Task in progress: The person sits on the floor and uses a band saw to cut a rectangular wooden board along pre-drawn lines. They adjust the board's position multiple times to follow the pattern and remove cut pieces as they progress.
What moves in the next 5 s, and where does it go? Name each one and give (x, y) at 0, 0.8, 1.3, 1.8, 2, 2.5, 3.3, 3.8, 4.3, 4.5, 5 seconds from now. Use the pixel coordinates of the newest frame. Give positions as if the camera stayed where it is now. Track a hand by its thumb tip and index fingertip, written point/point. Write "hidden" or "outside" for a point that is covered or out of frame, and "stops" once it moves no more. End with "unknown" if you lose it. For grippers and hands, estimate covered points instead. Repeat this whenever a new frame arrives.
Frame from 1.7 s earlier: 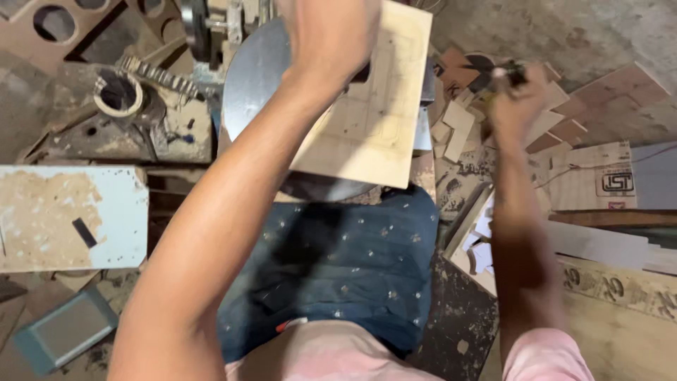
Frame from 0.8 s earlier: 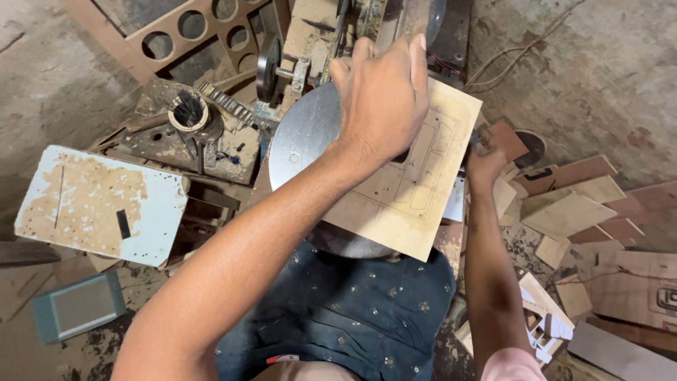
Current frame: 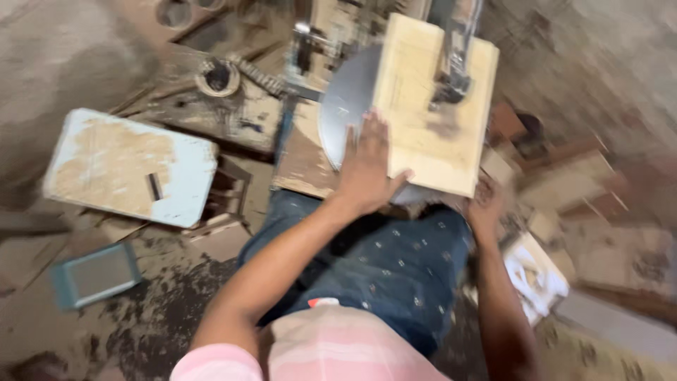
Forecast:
wooden board with drawn pattern: (434, 106) (423, 104) (419, 103) (417, 106) (420, 102) (415, 107) (414, 100) (413, 103) (411, 102) (411, 101) (411, 96)
left hand: (408, 171)/(380, 121) (410, 181)/(380, 132) (404, 187)/(379, 136) (381, 194)/(374, 109) (386, 193)/(376, 107) (390, 190)/(375, 108) (391, 184)/(376, 105) (390, 187)/(372, 110) (392, 184)/(373, 107) stops
right hand: (465, 188)/(470, 173) (445, 180)/(463, 151) (419, 152)/(441, 132) (409, 158)/(424, 130) (408, 159)/(423, 134) (411, 158)/(424, 131) (411, 154)/(424, 130) (410, 156)/(424, 127) (411, 153)/(423, 128) stops

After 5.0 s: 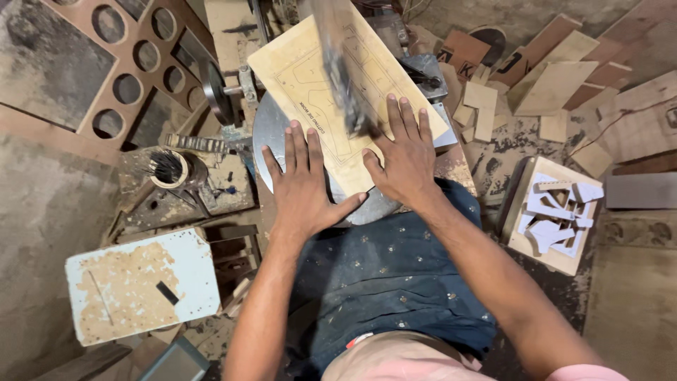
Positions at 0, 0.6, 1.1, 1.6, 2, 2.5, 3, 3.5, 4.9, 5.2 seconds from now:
wooden board with drawn pattern: (344, 97) (345, 93) (345, 89) (342, 84) (341, 82) (339, 84) (331, 86) (311, 89) (279, 135) (277, 134)
left hand: (363, 194)/(306, 130) (363, 191)/(304, 124) (360, 185)/(303, 121) (361, 180)/(303, 114) (362, 178)/(302, 113) (277, 61)/(243, 32) (262, 74)/(241, 61) (242, 109)/(221, 96) (295, 212)/(223, 178) (295, 209)/(222, 177)
right hand: (366, 153)/(366, 122) (364, 149)/(366, 121) (365, 147)/(367, 121) (366, 139)/(373, 117) (366, 144)/(371, 119) (353, 193)/(365, 152) (353, 194)/(369, 150) (356, 183)/(373, 139) (363, 152)/(367, 112) (362, 151)/(366, 110)

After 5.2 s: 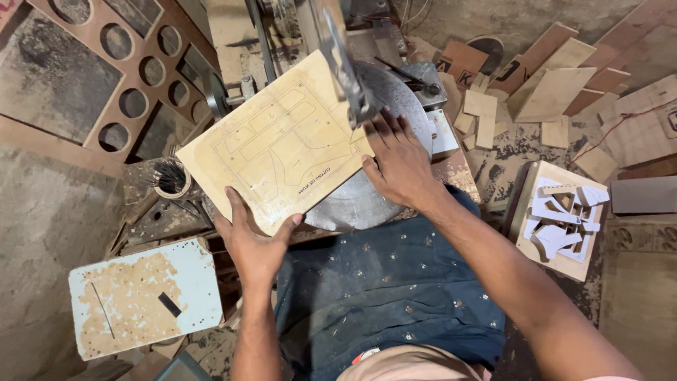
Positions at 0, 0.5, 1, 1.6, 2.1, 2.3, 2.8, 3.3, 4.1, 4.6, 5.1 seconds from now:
wooden board with drawn pattern: (281, 143) (279, 138) (277, 135) (279, 135) (286, 151) (285, 153) (289, 161) (300, 188) (334, 201) stops
left hand: (300, 218)/(227, 187) (297, 211)/(225, 181) (297, 208)/(224, 178) (284, 203)/(216, 174) (253, 160)/(221, 119) (251, 168)/(219, 130) (249, 187)/(216, 152) (274, 249)/(237, 212) (359, 287)/(366, 248) (363, 283)/(366, 244) (359, 283)/(365, 242)
right hand: (366, 158)/(369, 118) (365, 153)/(369, 115) (365, 150)/(370, 117) (361, 174)/(369, 137) (358, 172)/(368, 131) (357, 171)/(368, 132) (359, 168)/(366, 125) (365, 160)/(360, 127) (370, 141)/(347, 120) (366, 138)/(343, 115) (365, 137)/(341, 113)

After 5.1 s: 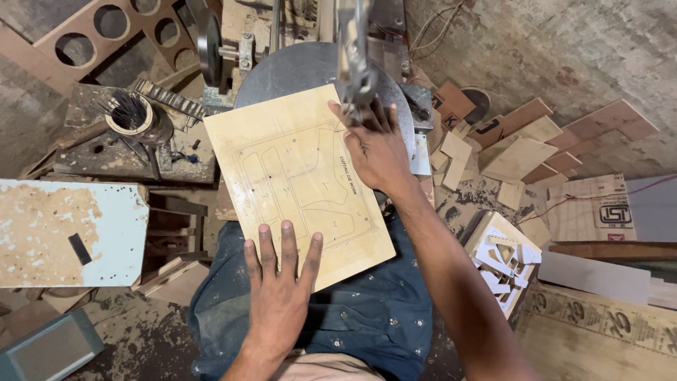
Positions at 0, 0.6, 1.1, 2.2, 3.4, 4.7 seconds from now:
wooden board with drawn pattern: (299, 188) (300, 186) (299, 182) (299, 177) (301, 171) (301, 161)
left hand: (299, 277)/(316, 237) (303, 272)/(317, 233) (295, 268)/(312, 228) (294, 260)/(313, 222) (299, 254)/(315, 216) (289, 241)/(312, 203)
right hand: (347, 134)/(332, 103) (347, 132)/(332, 101) (349, 131)/(335, 101) (348, 127)/(338, 98) (346, 116)/(345, 87) (350, 122)/(357, 75)

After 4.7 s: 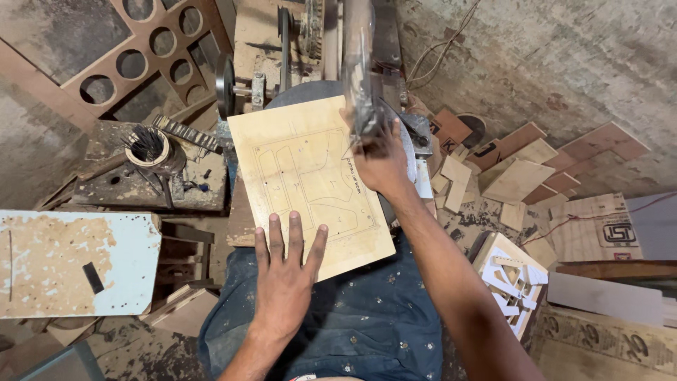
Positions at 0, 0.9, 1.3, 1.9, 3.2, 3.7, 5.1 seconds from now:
wooden board with drawn pattern: (311, 187) (310, 182) (311, 178) (312, 171) (313, 151) (314, 149) (316, 137)
left hand: (301, 264)/(323, 227) (298, 258)/(322, 219) (296, 250)/(318, 214) (289, 240)/(316, 206) (265, 201)/(301, 180) (268, 232)/(298, 181) (326, 235)/(312, 175)
right hand: (356, 150)/(361, 107) (359, 154)/(353, 110) (363, 145)/(365, 105) (369, 151)/(379, 101) (364, 139)/(367, 99) (369, 150)/(369, 122) (366, 144)/(379, 111)

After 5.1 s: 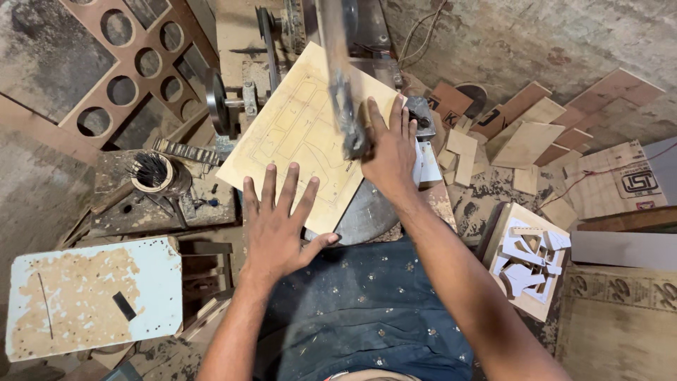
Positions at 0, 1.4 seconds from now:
left hand: (338, 235)/(315, 177) (299, 185)/(272, 139)
right hand: (365, 135)/(373, 100) (341, 197)/(361, 158)

